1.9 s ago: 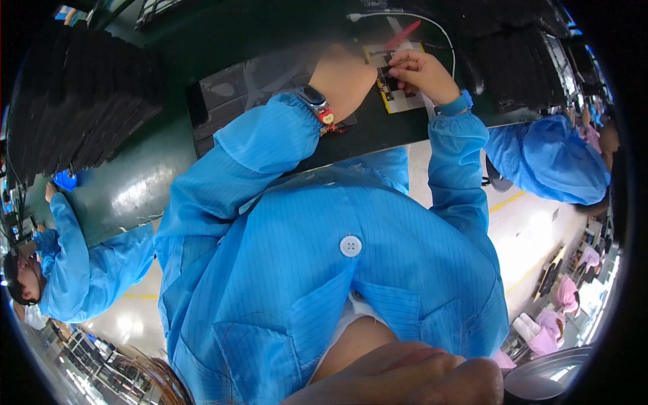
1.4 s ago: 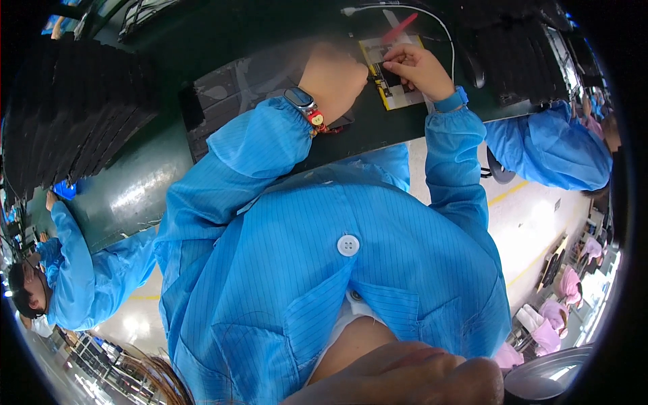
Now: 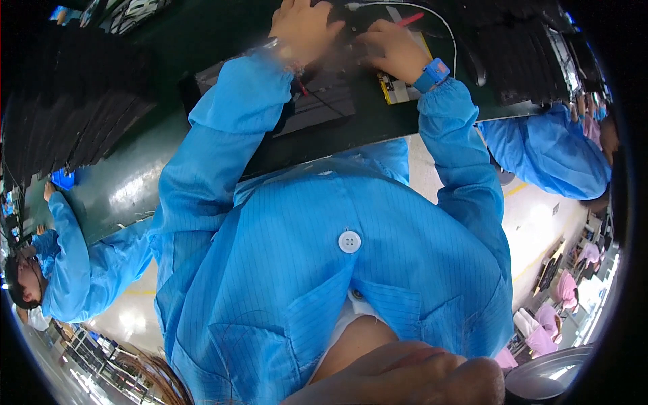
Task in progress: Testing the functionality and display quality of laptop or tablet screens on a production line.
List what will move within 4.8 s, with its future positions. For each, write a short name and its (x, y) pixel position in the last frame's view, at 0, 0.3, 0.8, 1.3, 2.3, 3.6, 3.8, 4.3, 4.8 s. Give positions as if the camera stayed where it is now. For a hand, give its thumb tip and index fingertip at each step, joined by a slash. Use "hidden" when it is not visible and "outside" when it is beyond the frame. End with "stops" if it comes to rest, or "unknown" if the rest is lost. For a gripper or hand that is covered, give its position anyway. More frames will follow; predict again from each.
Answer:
red plastic pry tool: (407, 21) (395, 16) stops
left hand: (336, 23)/(325, 5) (332, 40)/(322, 29) (364, 61)/(361, 50) (368, 61)/(362, 49) (371, 63)/(366, 53) (364, 65)/(364, 57) stops
right hand: (363, 58)/(357, 40) (364, 57)/(362, 44) (372, 50)/(363, 39) (376, 57)/(370, 41) (380, 55)/(373, 39) (386, 46)/(380, 36) (391, 55)/(385, 43) (392, 83)/(387, 75) (398, 75)/(393, 67)

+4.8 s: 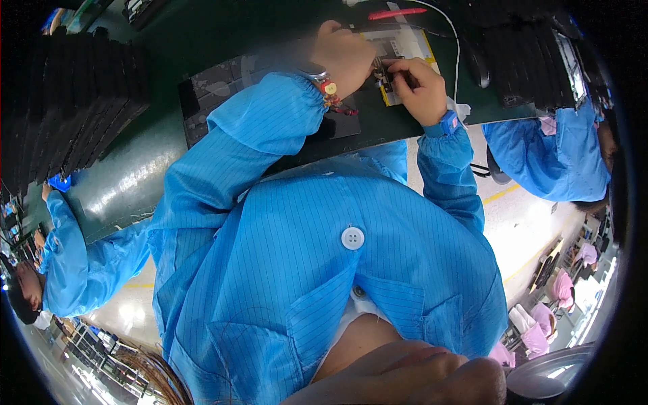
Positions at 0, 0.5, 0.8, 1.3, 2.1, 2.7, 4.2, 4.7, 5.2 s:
tablet touchscreen panel: (269, 98) (269, 98) (269, 98) (269, 98) (252, 108) (247, 103) (225, 104) (233, 96) (236, 98)
left hand: (364, 66)/(363, 56) (368, 68)/(366, 58) (368, 67)/(366, 57) (337, 76)/(341, 43) (197, 132)/(183, 109) (186, 64)/(223, 63) (189, 58)/(224, 51) (222, 81)/(224, 63) (220, 79)/(227, 57)
right hand: (398, 75)/(392, 67) (395, 80)/(389, 71) (394, 80)/(388, 71) (390, 77)/(381, 65) (415, 50)/(405, 33) (329, 131)/(350, 96) (193, 46)/(186, 35) (224, 145)/(200, 138) (377, 103)/(362, 61)

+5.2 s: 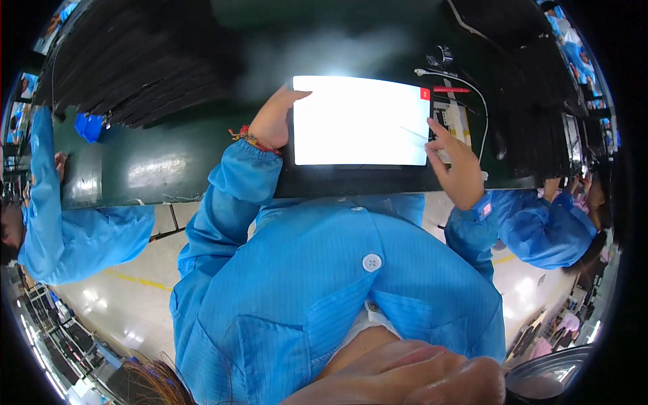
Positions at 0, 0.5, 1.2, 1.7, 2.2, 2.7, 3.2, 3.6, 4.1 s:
clear protective film: (361, 120) (361, 120) (362, 124) (362, 131) (376, 136) (451, 141) hidden hidden hidden
left hand: (315, 100)/(319, 84) (272, 73)/(306, 75) (272, 73)/(309, 77) (301, 104)/(306, 90) (308, 89)/(307, 87) (303, 84)/(310, 84) (274, 71)/(305, 75) (271, 71)/(304, 74) (272, 65)/(293, 81)
right hand: (428, 157)/(427, 123) (368, 52)/(361, 24) (431, 121)/(434, 88) (432, 126)/(429, 101) (426, 94)/(421, 104) (491, 128)/(490, 126) (366, 120)/(370, 81) (368, 150)/(360, 124) (431, 164)/(431, 156)

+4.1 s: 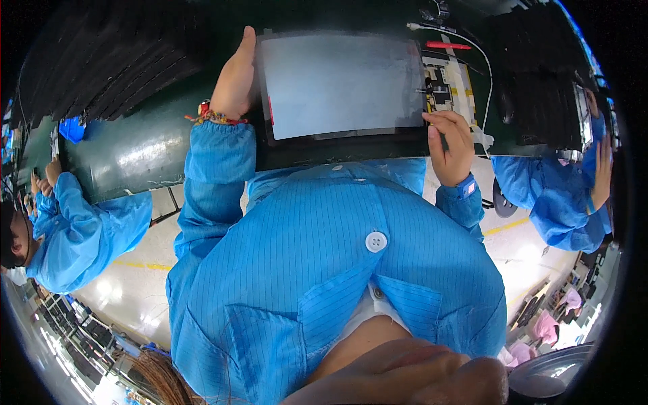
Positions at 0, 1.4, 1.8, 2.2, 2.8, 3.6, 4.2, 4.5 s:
stack of black screen panels: hidden outside outside outside outside outside (179, 86) (117, 145)
left hand: (243, 30)/(271, 44) outside outside outside outside (224, 21)/(252, 15) (124, 188)/(138, 149) (105, 218)/(116, 184)
right hand: (431, 127)/(431, 117) (506, 9)/(491, 3) outside outside outside outside outside (277, 22)/(238, 36)

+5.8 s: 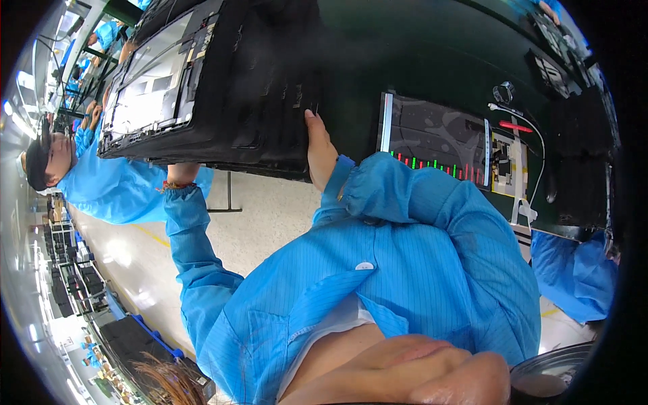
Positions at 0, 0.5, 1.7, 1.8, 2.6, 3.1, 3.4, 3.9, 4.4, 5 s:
tablet touchscreen panel: (436, 139) (436, 139) (436, 139) (436, 139) (436, 139) (431, 130) (430, 122) stops
stack of black screen panels: (228, 91) (224, 90) (203, 95) (200, 95) (218, 99) stops
left hand: (204, 145)/(195, 123) (201, 146)/(189, 130) (170, 136)/(161, 126) (172, 135)/(158, 129) (358, 129)/(357, 116) (377, 67)/(382, 79) (375, 57)/(381, 70) (370, 50)/(387, 66) (375, 52)/(389, 71) (369, 57)/(383, 63)
right hand: (312, 113)/(309, 115) (309, 108)/(313, 114) (269, 104)/(290, 115) (264, 105)/(287, 115) (506, 194)/(500, 198) (468, 186)/(478, 171) (469, 178)/(485, 160) (474, 180)/(476, 173) (451, 169)/(450, 157) (480, 149)/(476, 144)

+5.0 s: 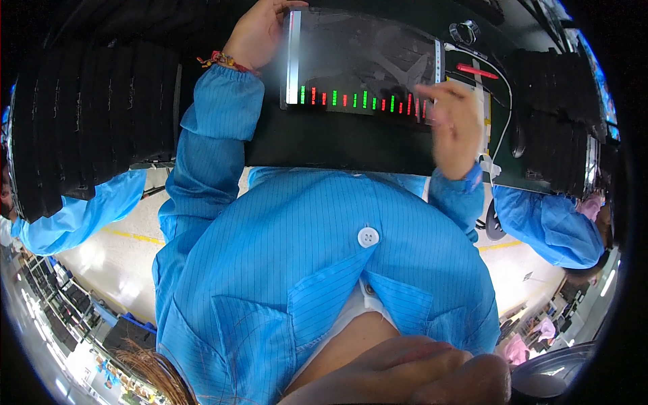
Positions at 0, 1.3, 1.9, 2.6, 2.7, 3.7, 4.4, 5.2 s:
tablet touchscreen panel: (364, 64) (370, 77) (366, 78) (358, 68) (356, 68) (340, 64) stops
left hand: outside/(299, 1) (282, 14)/(309, 16) (281, 15)/(311, 22) (271, 10)/(300, 16) (267, 12)/(297, 18) (254, 11)/(284, 9) (252, 7)/(289, 6) (259, 7)/(291, 7)
right hand: (433, 106)/(427, 99) (464, 55)/(443, 55) (396, 188)/(403, 178) (472, 82)/(472, 72) (461, 73)/(461, 64) (450, 92)/(446, 78) (450, 92)/(446, 80) (444, 91)/(440, 80)

